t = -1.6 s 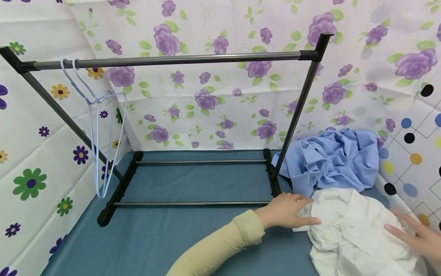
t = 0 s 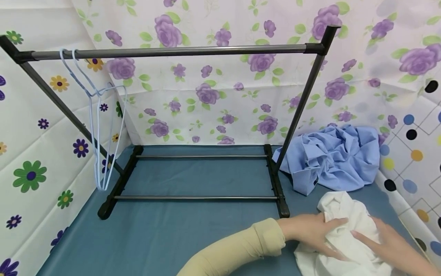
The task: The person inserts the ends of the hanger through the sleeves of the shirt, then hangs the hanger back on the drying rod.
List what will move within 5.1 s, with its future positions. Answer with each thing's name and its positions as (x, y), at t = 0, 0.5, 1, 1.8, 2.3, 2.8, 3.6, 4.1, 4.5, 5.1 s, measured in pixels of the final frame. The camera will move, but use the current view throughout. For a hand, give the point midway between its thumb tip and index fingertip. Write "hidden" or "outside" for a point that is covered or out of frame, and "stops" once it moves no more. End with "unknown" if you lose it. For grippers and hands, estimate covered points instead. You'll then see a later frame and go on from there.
white shirt: (346, 236) (342, 238) (339, 238) (335, 237) (329, 234) (325, 228) (309, 215) (288, 210) (273, 200) (260, 181)
left hand: (339, 234) (337, 244) (335, 242) (333, 244) (328, 240) (320, 230) (296, 208) (277, 198) (261, 188) (246, 172)
right hand: (355, 220) (351, 223) (344, 222) (337, 223) (332, 218) (328, 209) (312, 190) (295, 182) (282, 175) (275, 161)

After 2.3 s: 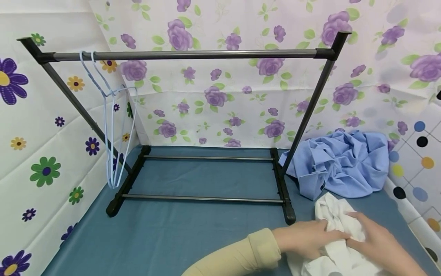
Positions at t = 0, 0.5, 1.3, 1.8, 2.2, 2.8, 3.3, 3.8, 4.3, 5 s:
white shirt: (336, 239) (331, 233) (316, 220) (295, 213) (280, 203) (267, 184) (258, 184) (254, 194) (251, 206) (250, 207)
left hand: (335, 245) (326, 235) (303, 211) (284, 200) (268, 190) (253, 174) (247, 173) (242, 185) (239, 194) (238, 193)
right hand: (339, 223) (335, 214) (319, 193) (302, 185) (290, 178) (283, 164) (272, 161) (266, 170) (261, 178) (265, 178)

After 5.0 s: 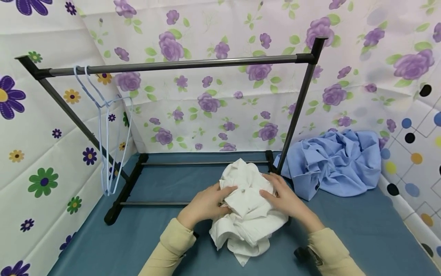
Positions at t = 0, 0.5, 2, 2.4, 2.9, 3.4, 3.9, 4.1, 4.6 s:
white shirt: (246, 209) (247, 209) (243, 208) (242, 209) (242, 209) (244, 208) (243, 201) (241, 196) (235, 186)
left hand: (232, 196) (224, 200) (221, 223) (222, 225) (223, 223) (219, 209) (202, 184) (198, 176) (178, 159)
right hand: (259, 180) (272, 186) (259, 236) (256, 237) (257, 228) (263, 210) (278, 184) (282, 178) (293, 166)

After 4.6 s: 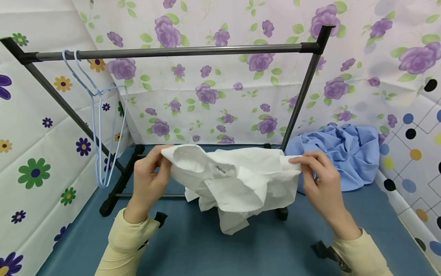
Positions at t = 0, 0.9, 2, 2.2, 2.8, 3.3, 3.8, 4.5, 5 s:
white shirt: (233, 182) (235, 188) (236, 195) (236, 195) (233, 196) (233, 196) (232, 195) (234, 193) (238, 190)
left hand: (174, 153) (191, 161) (204, 178) (204, 177) (204, 177) (205, 177) (202, 176) (196, 170) (194, 164)
right hand: (293, 161) (280, 170) (270, 177) (263, 181) (250, 203) (250, 203) (257, 199) (262, 181) (269, 165)

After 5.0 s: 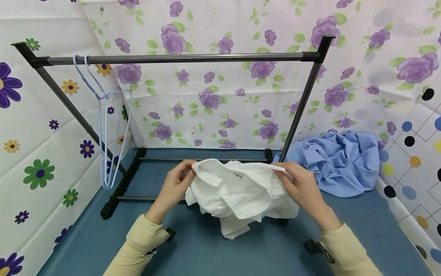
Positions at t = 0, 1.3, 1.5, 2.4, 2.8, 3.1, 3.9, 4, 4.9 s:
white shirt: (240, 193) (242, 187) (242, 190) (239, 196) (236, 197) (234, 197) (235, 197) (236, 197) (244, 182)
left hand: (197, 167) (195, 160) (197, 162) (202, 171) (203, 172) (204, 173) (204, 170) (202, 168) (193, 145)
right hand: (271, 169) (269, 153) (267, 157) (261, 162) (260, 174) (251, 189) (258, 180) (259, 175) (261, 135)

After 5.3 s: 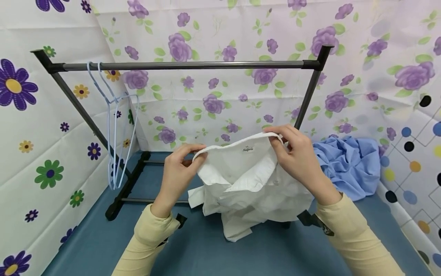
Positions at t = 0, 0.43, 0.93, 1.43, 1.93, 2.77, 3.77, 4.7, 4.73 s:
white shirt: (249, 184) (249, 181) (248, 189) (243, 193) (241, 194) (249, 192) stops
light blue plastic hanger: (123, 127) (123, 127) (123, 127) (123, 127) (123, 127) (123, 127) (122, 127) (130, 114) (131, 113)
left hand: (204, 149) (199, 145) (205, 152) (208, 157) (207, 158) (208, 165) stops
right hand: (265, 135) (270, 131) (263, 145) (256, 153) (225, 142) (124, 147) (105, 161) (118, 142) (120, 142)

